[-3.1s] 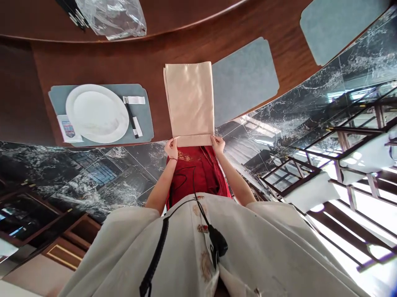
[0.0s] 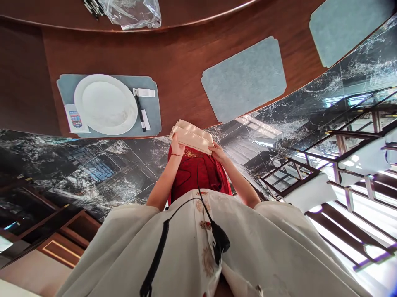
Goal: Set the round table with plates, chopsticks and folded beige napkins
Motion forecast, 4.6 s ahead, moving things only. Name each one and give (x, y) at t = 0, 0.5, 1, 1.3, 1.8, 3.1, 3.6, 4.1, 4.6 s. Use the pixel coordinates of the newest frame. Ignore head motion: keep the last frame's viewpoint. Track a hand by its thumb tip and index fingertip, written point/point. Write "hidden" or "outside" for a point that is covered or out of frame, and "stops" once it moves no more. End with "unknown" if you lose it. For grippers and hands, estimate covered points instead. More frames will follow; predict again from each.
beige cloth napkin: (193, 137) (208, 150) (194, 127) (188, 124) (182, 125) (188, 134) (163, 82) (135, 59) (145, 62)
left hand: (177, 131)/(182, 130) (199, 144)/(202, 140) (188, 121)/(189, 122) (183, 119)/(181, 116) (184, 125)/(181, 129) (186, 124)/(189, 122) (154, 86)/(147, 68) (126, 64)/(132, 64) (140, 70)/(142, 69)
right hand: (208, 148)/(209, 142) (202, 135)/(203, 138) (203, 117)/(198, 124) (195, 127)/(197, 126) (188, 133)/(183, 129) (188, 136)/(193, 135) (170, 91)/(165, 90) (140, 60)/(136, 66) unknown

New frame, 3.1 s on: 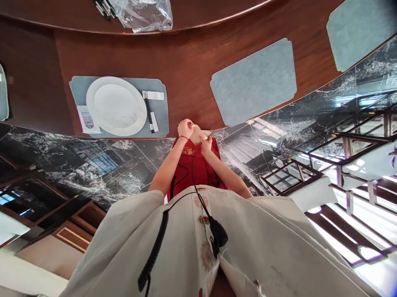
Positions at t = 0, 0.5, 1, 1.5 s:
beige cloth napkin: (197, 134) (154, 109) (120, 105) (127, 101)
left hand: (191, 127)/(193, 124) (151, 118)/(136, 107) (118, 115)/(120, 111) (129, 110)/(129, 108)
right hand: (199, 136)/(202, 132) (163, 111)/(158, 113) (124, 103)/(125, 110) unknown

